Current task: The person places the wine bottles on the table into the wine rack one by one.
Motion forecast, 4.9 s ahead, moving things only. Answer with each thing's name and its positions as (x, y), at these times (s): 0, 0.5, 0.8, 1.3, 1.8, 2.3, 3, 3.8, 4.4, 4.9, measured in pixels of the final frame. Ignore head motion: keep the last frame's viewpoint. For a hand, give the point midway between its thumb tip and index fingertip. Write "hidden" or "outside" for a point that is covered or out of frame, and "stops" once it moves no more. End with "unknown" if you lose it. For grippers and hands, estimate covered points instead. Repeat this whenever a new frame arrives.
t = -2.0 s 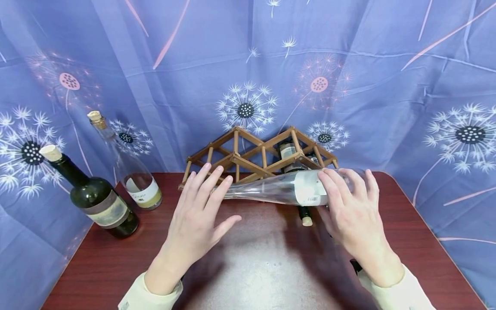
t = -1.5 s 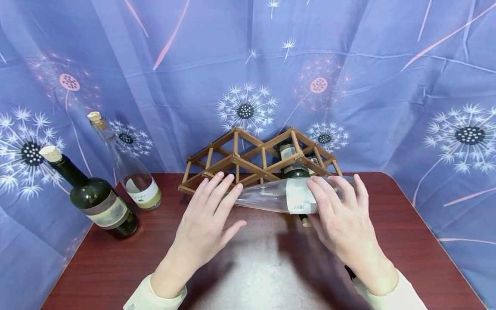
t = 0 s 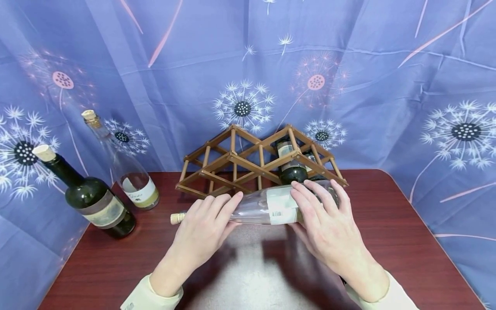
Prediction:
clear glass wine bottle with white and yellow label: (258, 208) (254, 209) (249, 210) (245, 214) (239, 216) (233, 218) (229, 222) (230, 225) (234, 228) (238, 229)
left hand: (242, 208) (237, 210) (232, 212) (230, 216) (226, 223) (220, 227) (217, 233) (220, 240) (225, 243) (231, 245)
right hand: (295, 206) (294, 206) (294, 205) (294, 205) (294, 202) (302, 197) (321, 189) (333, 184) (350, 184) (361, 183)

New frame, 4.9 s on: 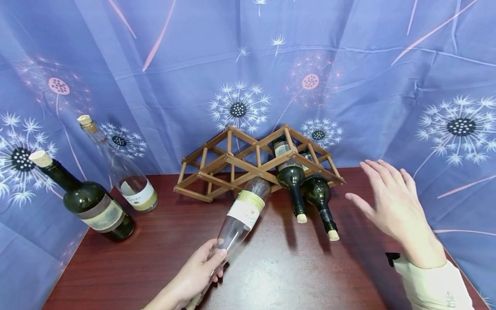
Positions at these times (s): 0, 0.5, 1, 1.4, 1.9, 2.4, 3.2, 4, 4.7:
clear glass wine bottle with white and yellow label: (236, 229) (241, 229) (248, 228) (252, 226) (255, 222) (258, 217) (260, 207) (260, 198) (260, 193)
left hand: (229, 246) (236, 247) (246, 246) (252, 245) (258, 241) (262, 237) (266, 230) (266, 222) (265, 213)

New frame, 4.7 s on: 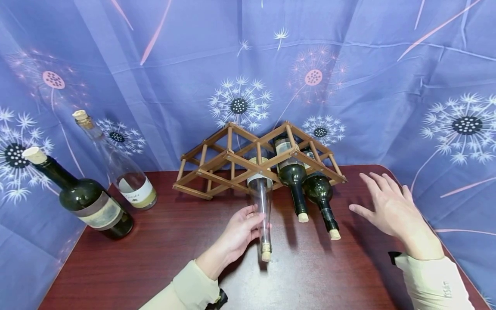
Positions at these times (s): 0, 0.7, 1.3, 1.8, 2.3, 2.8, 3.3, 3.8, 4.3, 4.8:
left hand: (265, 212) (264, 206) (259, 206) (250, 203) (238, 201) (216, 195) (187, 189) (152, 186) (113, 187) (84, 191)

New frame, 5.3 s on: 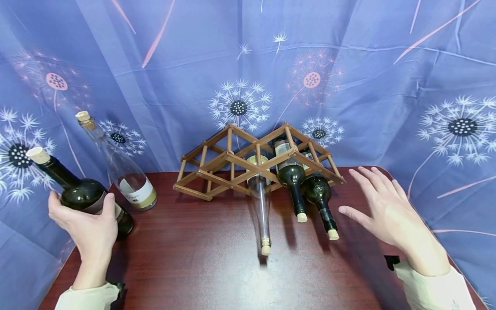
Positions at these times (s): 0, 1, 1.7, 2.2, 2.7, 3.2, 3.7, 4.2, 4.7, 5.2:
dark green wine bottle with cork: (88, 197) (92, 198) (97, 195) (104, 191) (116, 186) (123, 183) (138, 180) (152, 179) (167, 179) (183, 182)
left hand: (83, 192) (90, 192) (97, 189) (105, 185) (118, 180) (127, 178) (143, 176) (157, 175) (172, 175) (185, 177)
right hand: (348, 190) (346, 192) (346, 192) (343, 190) (340, 188) (335, 188) (326, 188) (313, 191) (301, 194) (286, 199)

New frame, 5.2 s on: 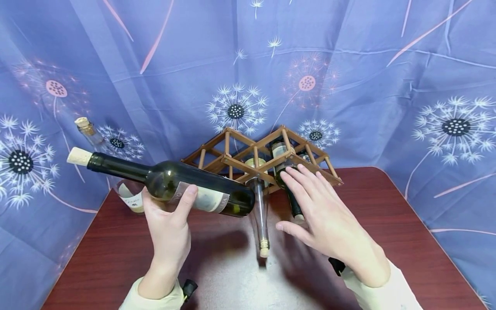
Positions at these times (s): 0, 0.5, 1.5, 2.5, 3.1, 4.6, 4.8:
dark green wine bottle with cork: (180, 184) (196, 189) (214, 196) (218, 196) (225, 192) (238, 189) (239, 191)
left hand: (182, 180) (198, 184) (217, 192) (222, 194) (216, 202) (190, 208) (190, 206)
right hand: (282, 200) (269, 205) (257, 208) (264, 205) (271, 199) (283, 196) (283, 196)

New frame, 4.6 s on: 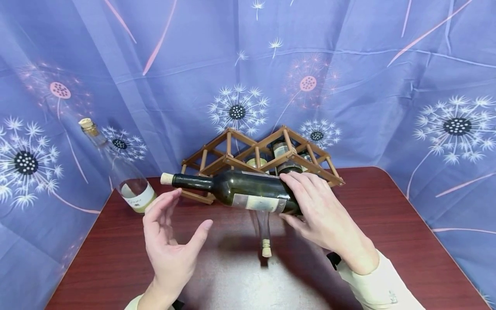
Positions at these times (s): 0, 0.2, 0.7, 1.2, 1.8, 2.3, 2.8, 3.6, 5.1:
dark green wine bottle with cork: (240, 189) (241, 190) (244, 196) (245, 202) (241, 208) (238, 212) (237, 214) (234, 214) (216, 217)
left hand: (193, 207) (193, 205) (203, 204) (212, 206) (216, 209) (218, 212) (217, 214) (213, 215) (194, 227)
right hand: (285, 195) (285, 196) (287, 199) (289, 204) (286, 207) (283, 210) (283, 211) (286, 209) (296, 195)

